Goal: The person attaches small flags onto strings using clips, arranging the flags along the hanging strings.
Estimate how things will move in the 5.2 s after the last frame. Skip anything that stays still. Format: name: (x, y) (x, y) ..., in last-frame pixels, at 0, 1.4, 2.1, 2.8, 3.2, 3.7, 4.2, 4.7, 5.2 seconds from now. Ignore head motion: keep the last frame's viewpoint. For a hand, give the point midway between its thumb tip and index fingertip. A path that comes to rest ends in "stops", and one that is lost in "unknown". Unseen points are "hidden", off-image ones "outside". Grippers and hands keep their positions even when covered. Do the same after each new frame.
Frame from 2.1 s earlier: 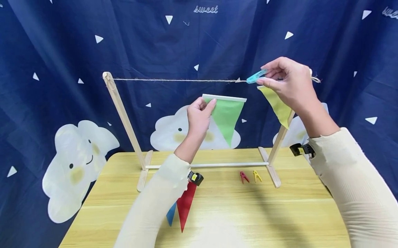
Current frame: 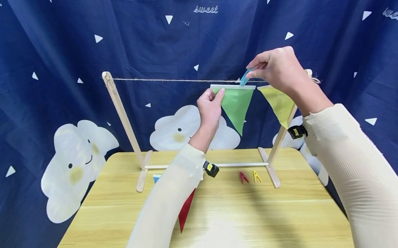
left hand: (220, 93) (224, 91) (223, 91) (222, 90) (219, 91) (209, 94) (203, 109) (203, 128) (197, 146)
right hand: (248, 71) (242, 77) (240, 77) (241, 76) (246, 78) (252, 90) (250, 116) (244, 135) (245, 149)

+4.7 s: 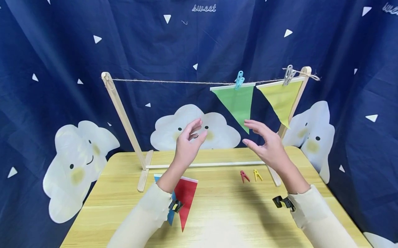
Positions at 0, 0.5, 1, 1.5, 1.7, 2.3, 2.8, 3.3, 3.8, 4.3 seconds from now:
left hand: (203, 127) (197, 145) (191, 162) (182, 169) (179, 171) (174, 174) (174, 175) (174, 175) (174, 177) (175, 180)
right hand: (244, 134) (245, 148) (247, 161) (252, 169) (253, 170) (254, 175) (256, 179) stops

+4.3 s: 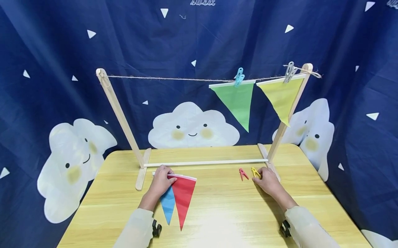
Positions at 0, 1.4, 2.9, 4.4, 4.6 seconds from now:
red triangular flag: (183, 194) (185, 193) (186, 178) (188, 151) (186, 148)
yellow clip: (256, 172) (254, 172) (250, 156) (237, 128) (236, 124)
left hand: (173, 179) (175, 176) (174, 163) (173, 138) (171, 135)
right hand: (256, 178) (256, 175) (252, 158) (240, 129) (240, 125)

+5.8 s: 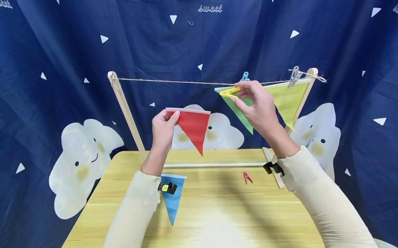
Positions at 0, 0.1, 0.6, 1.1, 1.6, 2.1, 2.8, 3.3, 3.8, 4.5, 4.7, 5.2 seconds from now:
red triangular flag: (194, 126) (194, 124) (194, 119) (196, 115) (196, 110) (198, 108) stops
yellow clip: (229, 93) (229, 90) (221, 82) (211, 75) (206, 76) (204, 76) (201, 79) (200, 82) (200, 84) stops
left hand: (177, 111) (177, 109) (176, 103) (177, 98) (177, 93) (179, 90) stops
right hand: (233, 92) (232, 90) (224, 81) (212, 74) (208, 72) (204, 70) (200, 74) (199, 76) (198, 79) (198, 82) (197, 81) (195, 80)

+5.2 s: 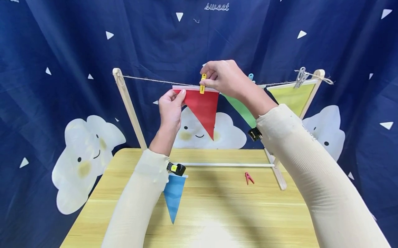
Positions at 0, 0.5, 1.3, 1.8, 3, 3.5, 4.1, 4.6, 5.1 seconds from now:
left hand: (184, 88) (184, 87) (172, 94) (168, 103) (176, 136) (178, 148) (175, 164) (170, 171) (166, 174)
right hand: (201, 79) (202, 75) (209, 80) (217, 99) (234, 138) (238, 151) (243, 168) (248, 174) (249, 178)

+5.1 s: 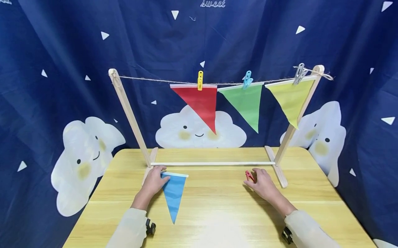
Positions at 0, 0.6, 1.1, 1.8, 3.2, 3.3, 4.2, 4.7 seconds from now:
blue triangular flag: (173, 191) (174, 192) (175, 192) (175, 192) (177, 191) (176, 191) (175, 185) (176, 179)
red clip: (250, 176) (250, 176) (249, 176) (250, 176) (251, 176) (251, 176) (249, 168) (242, 163)
left hand: (166, 174) (165, 175) (164, 176) (165, 179) (168, 175) (167, 175) (165, 170) (166, 164)
right hand: (249, 177) (249, 180) (250, 182) (250, 182) (252, 181) (252, 181) (250, 171) (243, 165)

